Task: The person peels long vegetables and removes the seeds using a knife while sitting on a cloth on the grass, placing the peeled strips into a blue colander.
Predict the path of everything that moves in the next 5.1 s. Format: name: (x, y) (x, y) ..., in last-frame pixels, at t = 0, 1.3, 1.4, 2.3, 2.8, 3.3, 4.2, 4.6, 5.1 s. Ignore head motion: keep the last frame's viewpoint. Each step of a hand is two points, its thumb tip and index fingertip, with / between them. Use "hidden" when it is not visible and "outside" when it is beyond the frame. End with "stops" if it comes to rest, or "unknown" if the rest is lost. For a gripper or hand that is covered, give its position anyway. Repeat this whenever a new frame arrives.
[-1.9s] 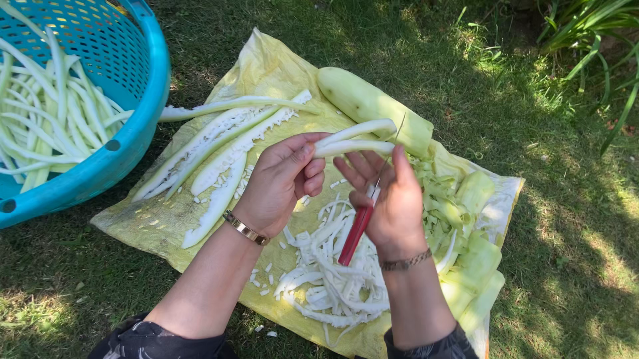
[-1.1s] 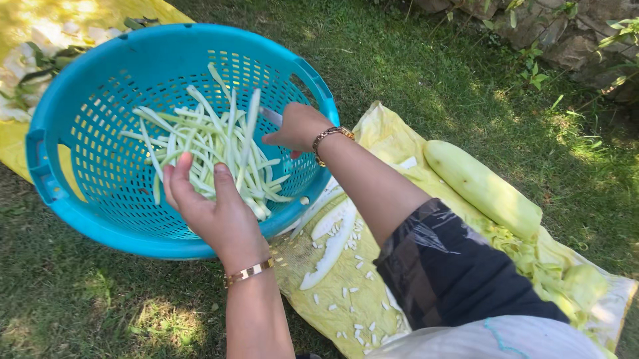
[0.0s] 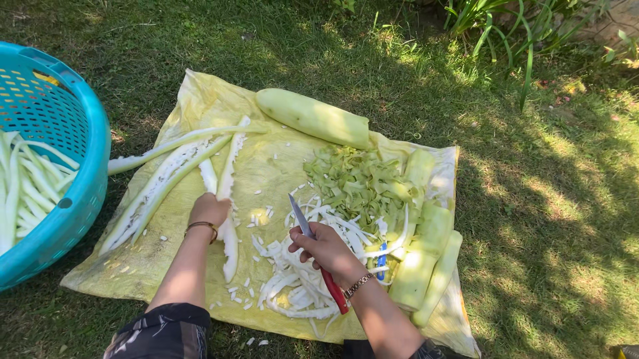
red-handled knife: (315, 247) (339, 208) (335, 207) (318, 208) (315, 233) (327, 220) (329, 208) (305, 219) (321, 215)
long pale gourd slice: (230, 168) (292, 222) (297, 226) (295, 226) (287, 222) (309, 220) (312, 220) (313, 215) (306, 220)
left hand: (228, 201)/(219, 203) (296, 214)/(306, 209) (299, 223)/(308, 218) (310, 218)/(314, 211) (297, 206)/(307, 209) (317, 225)/(311, 196) (310, 227)/(318, 210) (307, 224)/(313, 211) (302, 224)/(315, 207)
right hand: (293, 234)/(293, 237) (333, 218)/(340, 214) (320, 230)/(339, 214) (316, 221)/(325, 226) (322, 216)/(315, 248) (308, 219)/(313, 220) (309, 226)/(320, 219) (313, 220)/(311, 243) (297, 230)/(321, 230)

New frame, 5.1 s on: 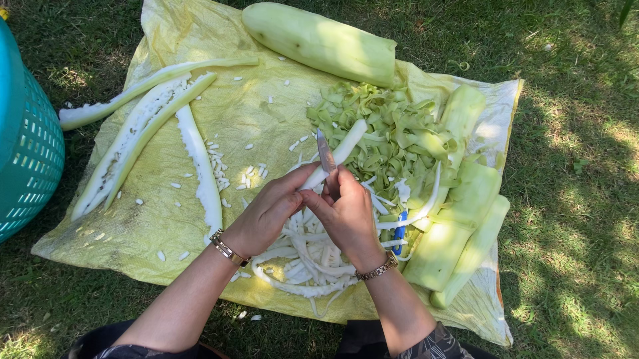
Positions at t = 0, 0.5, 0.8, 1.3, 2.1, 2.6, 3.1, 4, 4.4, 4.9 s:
red-handled knife: (332, 175) (304, 182) (335, 197) (354, 158) (332, 175) (300, 177) (345, 195) (291, 182) (345, 191) (344, 181)
long pale gourd slice: (312, 182) (315, 178) (308, 185) (303, 191) (308, 189) (304, 181) (277, 216) (267, 226) (299, 197) (303, 191)
left hand: (302, 192)/(323, 164) (301, 198)/(320, 165) (300, 197)/(317, 172) (297, 193)/(310, 179) (304, 192)/(320, 170) (302, 186)/(315, 158) (297, 195)/(309, 197) (295, 191)/(307, 183) (292, 200)/(307, 184) (291, 196)/(309, 182)
right hand: (299, 195)/(332, 194) (305, 188)/(308, 200) (333, 171)/(318, 179) (367, 156)/(347, 178) (310, 190)/(330, 185) (306, 186)/(307, 202) (344, 163)/(339, 193) (289, 195)/(293, 210) (349, 161)/(347, 194) (321, 185)/(335, 179)

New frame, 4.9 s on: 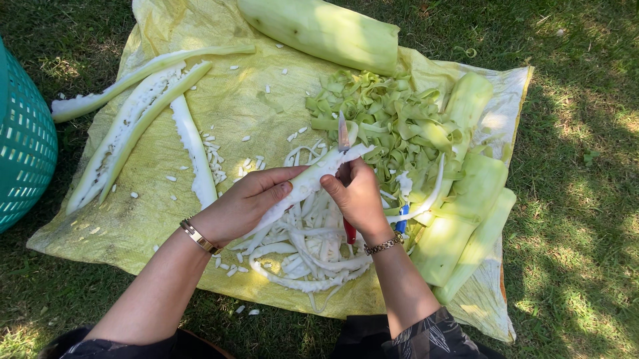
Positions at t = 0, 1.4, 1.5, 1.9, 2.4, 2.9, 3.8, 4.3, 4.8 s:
red-handled knife: (345, 175) (331, 174) (326, 174) (304, 172) (302, 184) (300, 197) (346, 171) (321, 171) (364, 175)
long pale gourd slice: (303, 185) (311, 171) (310, 172) (317, 171) (321, 156) (294, 157) (318, 185) (324, 179) (331, 179)
left hand: (291, 190)/(309, 176) (282, 174)/(299, 175) (282, 173)/(300, 175) (278, 167)/(298, 175) (273, 162)/(293, 164) (257, 145)/(258, 139) (307, 199)/(315, 176) (323, 190)/(331, 158) (309, 195)/(325, 165)
right hand: (321, 179)/(337, 173) (301, 187)/(328, 193) (293, 194)/(322, 197) (278, 202)/(307, 204) (279, 199)/(281, 227) (300, 200)/(311, 218) (310, 195)/(340, 181) (332, 181)/(324, 194) (321, 192)/(348, 182)

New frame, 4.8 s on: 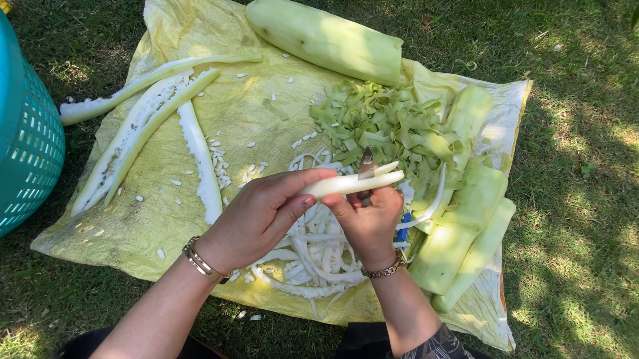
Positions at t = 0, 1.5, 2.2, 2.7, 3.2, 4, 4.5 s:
red-handled knife: (365, 182) (372, 166) (330, 172) (361, 165) (327, 171) (343, 183) (333, 172)
long pale gourd slice: (334, 185) (346, 169) (342, 181) (346, 171) (334, 180) (326, 185) (325, 181)
left hand: (313, 201)/(328, 172) (307, 196)/(316, 179) (314, 194)/(326, 175) (313, 190)/(322, 174) (317, 192)/(328, 176) (313, 205)/(321, 177) (314, 198)/(320, 166)
right hand: (324, 198)/(349, 188) (379, 163)/(360, 187) (320, 191)/(320, 187) (348, 175)/(346, 191) (325, 186)/(319, 195) (318, 195)/(332, 189) (340, 177)/(331, 187)

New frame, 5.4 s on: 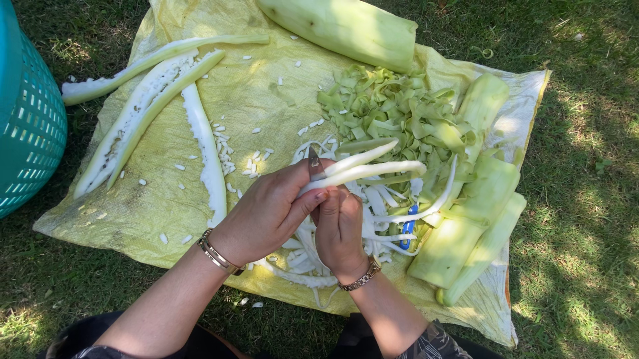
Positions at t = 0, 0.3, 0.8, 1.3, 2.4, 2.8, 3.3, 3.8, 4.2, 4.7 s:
red-handled knife: (318, 172) (307, 161) (245, 106) outside (278, 214) (368, 208) (385, 179) (373, 182) (328, 181) (359, 233)
long pale gourd slice: (354, 171) (344, 160) (186, 79) outside hidden hidden hidden hidden hidden hidden
long pale gourd slice: (211, 156) (211, 156) (211, 156) (211, 156) (224, 167) (251, 181) (337, 197) (333, 205) (338, 198) (272, 178)
left hand: (322, 193)/(324, 169) (312, 178)/(313, 158) (152, 113)/(174, 111) outside (207, 107)/(214, 119) (270, 128)/(289, 110) (316, 198)/(340, 184) (329, 202)/(351, 181) (333, 199)/(349, 182) (270, 133)/(301, 159)
right hand: (330, 186)/(310, 190) (317, 187)/(301, 194) outside/(186, 25) outside (248, 194)/(244, 179) (363, 198)/(351, 207) (347, 203)/(394, 194) (350, 198)/(359, 194) (335, 196)/(329, 210) (376, 173)/(351, 211)

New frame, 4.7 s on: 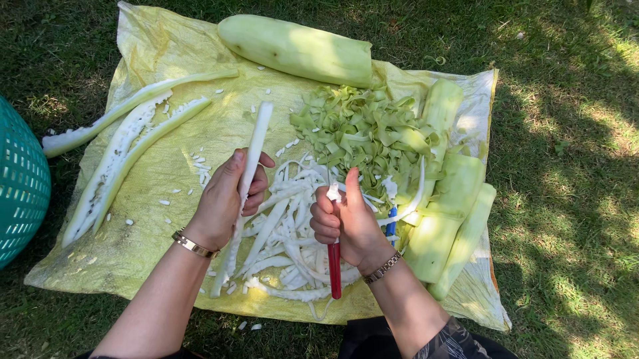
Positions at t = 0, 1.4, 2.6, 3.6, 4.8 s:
red-handled knife: (333, 231) (325, 179) (309, 187) (293, 196) (264, 218)
long pale gourd slice: (245, 189) (314, 190) (297, 206) (297, 188) (271, 171)
left hand: (241, 152)/(274, 171) (299, 204)/(313, 182) (295, 209)/(308, 192) (286, 202)/(297, 207) (262, 182)/(277, 169)
right hand: (342, 175)/(324, 212) (299, 208)/(323, 195) (295, 204)/(304, 207) (275, 219)/(290, 224) (265, 225)/(280, 252)

